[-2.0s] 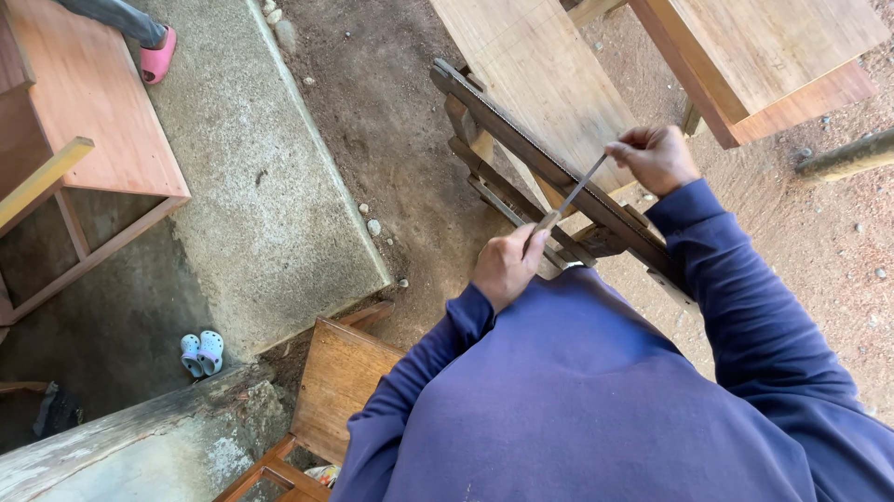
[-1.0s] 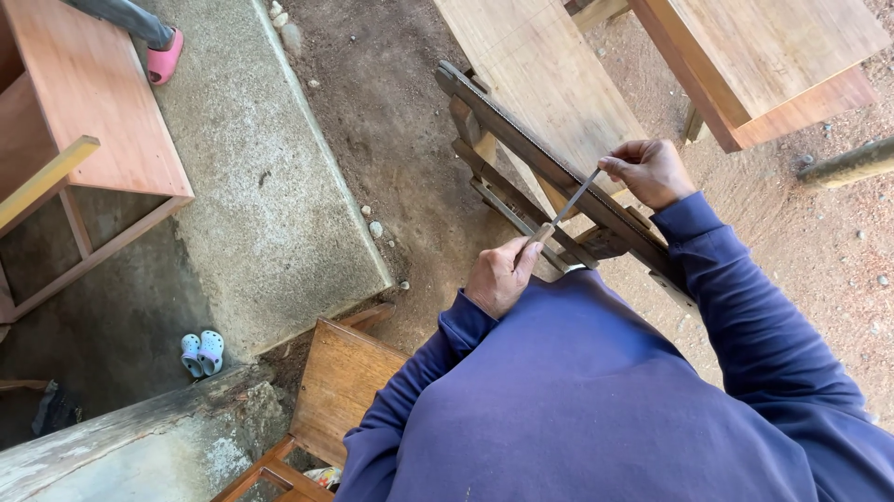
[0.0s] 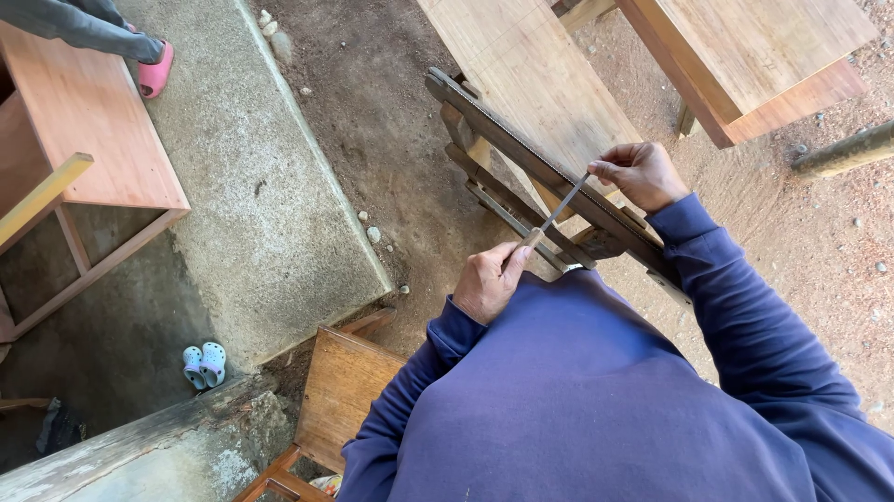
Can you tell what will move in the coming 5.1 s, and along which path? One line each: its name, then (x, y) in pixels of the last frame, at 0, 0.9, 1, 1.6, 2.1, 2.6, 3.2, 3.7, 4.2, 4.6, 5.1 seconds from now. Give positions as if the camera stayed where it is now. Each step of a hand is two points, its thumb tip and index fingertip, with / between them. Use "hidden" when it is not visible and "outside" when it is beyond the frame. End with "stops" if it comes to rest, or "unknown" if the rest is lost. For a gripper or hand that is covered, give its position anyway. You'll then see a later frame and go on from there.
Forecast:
metal file with wooden handle: (556, 213) (584, 182) (576, 185) (560, 211) (553, 217) (579, 181) (554, 211) (547, 218) (581, 172) (567, 185) (564, 195)
left hand: (526, 248)/(525, 250) (556, 216)/(552, 219) (549, 222)/(548, 225) (533, 249)/(532, 246) (529, 256)/(526, 254) (553, 220)/(549, 225) (525, 249)/(525, 248) (521, 258)/(520, 259) (552, 210)/(549, 213) (541, 227)/(540, 223) (543, 236)/(542, 235)
right hand: (592, 168)/(594, 173) (620, 131)/(621, 134) (614, 134)/(614, 137) (595, 164)/(597, 166) (587, 170)/(589, 174) (614, 129)/(615, 134) (586, 163)/(589, 168) (579, 172)/(581, 175) (611, 122)/(613, 128) (601, 134)/(600, 135) (593, 140)/(593, 141)

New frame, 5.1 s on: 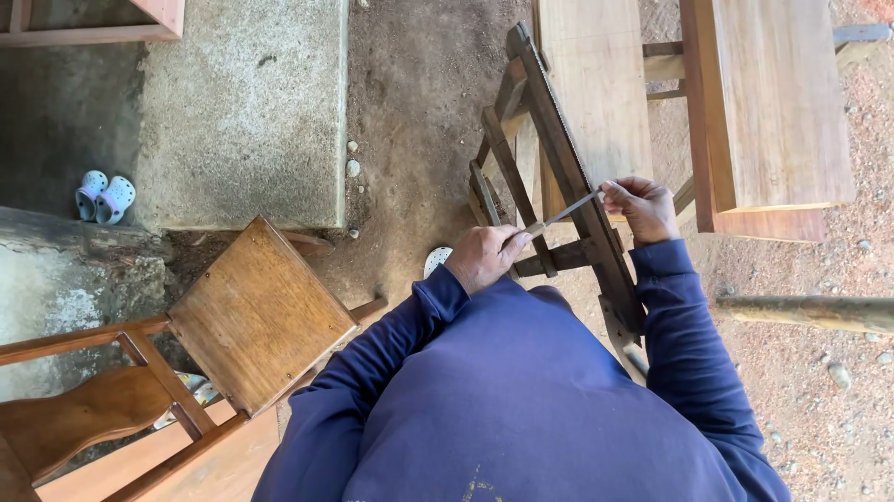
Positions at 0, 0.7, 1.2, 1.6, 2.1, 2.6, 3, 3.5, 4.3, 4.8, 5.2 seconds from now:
metal file with wooden handle: (560, 216) (556, 219) (602, 198) (578, 205) (574, 213) (573, 221) (561, 216) (557, 225) (559, 229) stops
left hand: (528, 238)/(525, 239) (521, 241)/(516, 247) (571, 214)/(560, 223) (546, 228)/(540, 233) (542, 236)/(536, 241) (537, 243)/(532, 245) (525, 239)/(522, 238) (525, 244)/(519, 246) (528, 253)/(531, 232) (529, 257)/(531, 237) (531, 259)/(533, 245)
right hand: (607, 186)/(606, 188) (601, 191)/(600, 191) (650, 167)/(649, 171) (626, 174)/(624, 176) (619, 185)/(615, 192) (621, 193)/(616, 196) (612, 190)/(608, 193) (607, 200)/(605, 202) stops

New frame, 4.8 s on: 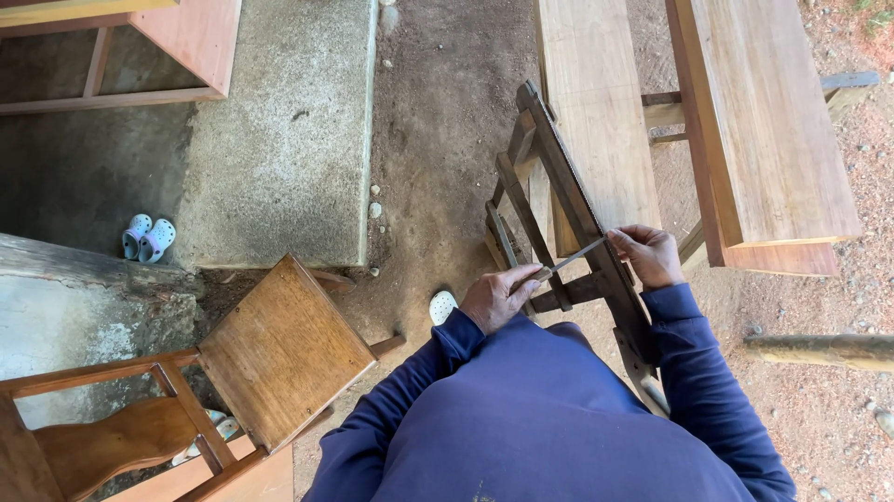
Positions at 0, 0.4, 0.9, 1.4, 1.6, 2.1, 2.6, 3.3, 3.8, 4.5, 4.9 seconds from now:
right hand: (612, 233)/(610, 235) (611, 234)/(609, 236) (610, 234)/(608, 234) (612, 233)/(610, 236) (611, 234)/(608, 236) (609, 236)/(605, 239) (611, 238)/(606, 242) (613, 238)/(609, 242) (608, 234)/(606, 235) (629, 222)/(629, 221) (617, 230)/(615, 230)

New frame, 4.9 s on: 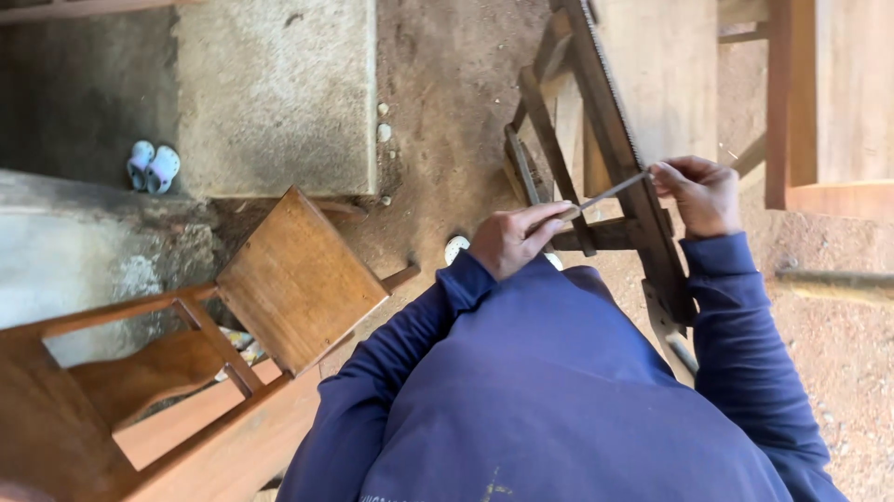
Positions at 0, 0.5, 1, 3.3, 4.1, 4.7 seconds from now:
metal file with wooden handle: (598, 198) (595, 200) (591, 202) (590, 196) (577, 190) (580, 195)
left hand: (559, 225)/(568, 204) (557, 227)/(565, 205) (558, 228)/(565, 205) (570, 224)/(577, 196) (544, 214)/(548, 196) (546, 218)/(552, 199)

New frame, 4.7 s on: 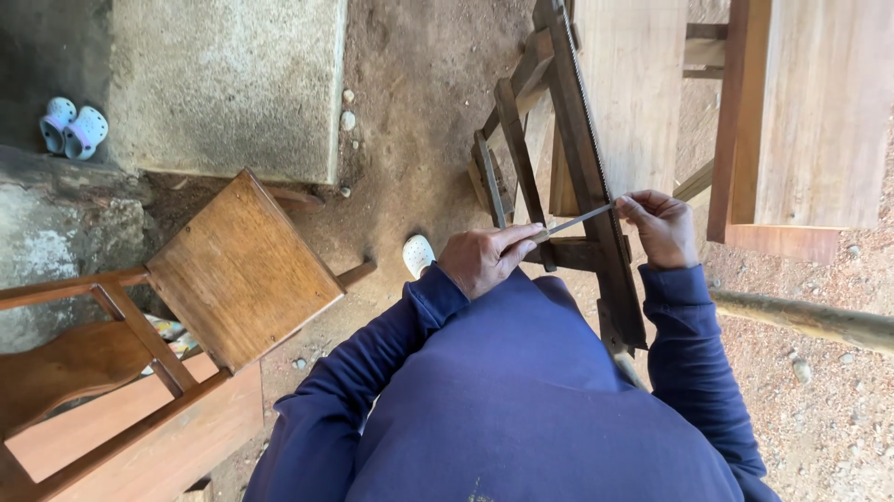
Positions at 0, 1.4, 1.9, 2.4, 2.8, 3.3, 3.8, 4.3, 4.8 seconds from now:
metal file with wooden handle: (566, 224) (571, 229) (574, 230) (573, 233) (572, 233) (596, 224) (591, 229) (570, 239) (585, 232)
left hand: (533, 247)/(540, 228) (540, 247)/(547, 231) (542, 249)/(548, 231) (542, 251)/(547, 233) (540, 251)/(546, 234) (566, 242)/(574, 225) (561, 249)/(569, 230) (539, 263)/(548, 241) (556, 255)/(565, 235)
right hand: (622, 201)/(620, 201) (622, 207)/(617, 209) (626, 207)/(621, 211) (623, 211)/(618, 215) (622, 213)/(617, 216) (651, 202)/(642, 206) (647, 203)/(641, 209) (621, 213)/(617, 215) (635, 207)/(629, 213)

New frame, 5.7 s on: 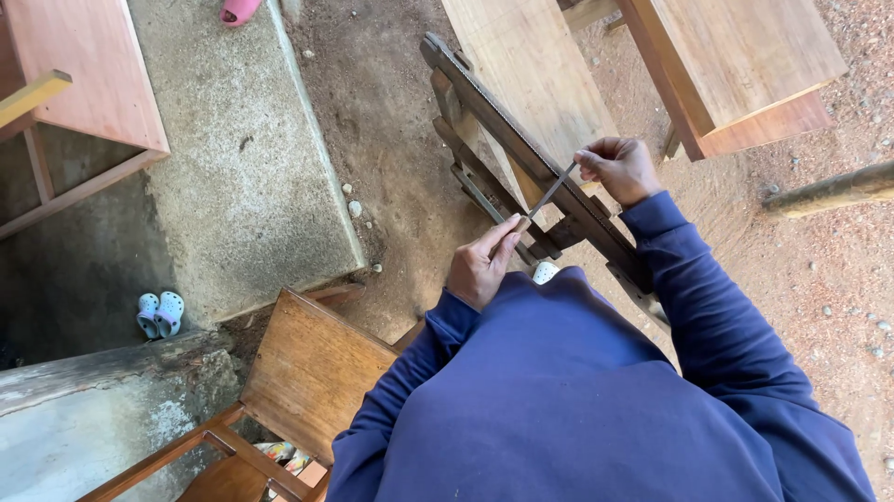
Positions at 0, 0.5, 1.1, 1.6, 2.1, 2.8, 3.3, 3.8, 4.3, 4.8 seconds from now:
metal file with wooden handle: (542, 201) (544, 199) (543, 203) (531, 224) (557, 191) (544, 207) (550, 207) (542, 209) (563, 181) (540, 215)
left hand: (516, 235)/(516, 214) (521, 236)/(520, 212) (514, 240)/(514, 219) (507, 257)/(507, 235) (531, 225)/(531, 205) (519, 243)/(518, 221) (526, 241)/(524, 220) (519, 243)/(519, 221) (537, 217)/(537, 195) (515, 250)/(515, 228)
right hand: (578, 155)/(580, 161) (580, 154)/(579, 159) (579, 158)/(581, 163) (569, 180)/(570, 182) (595, 142)/(597, 148) (579, 162)/(581, 166) (588, 156)/(590, 160) (581, 161)/(580, 165) (601, 134)/(600, 139) (576, 170)/(577, 173)

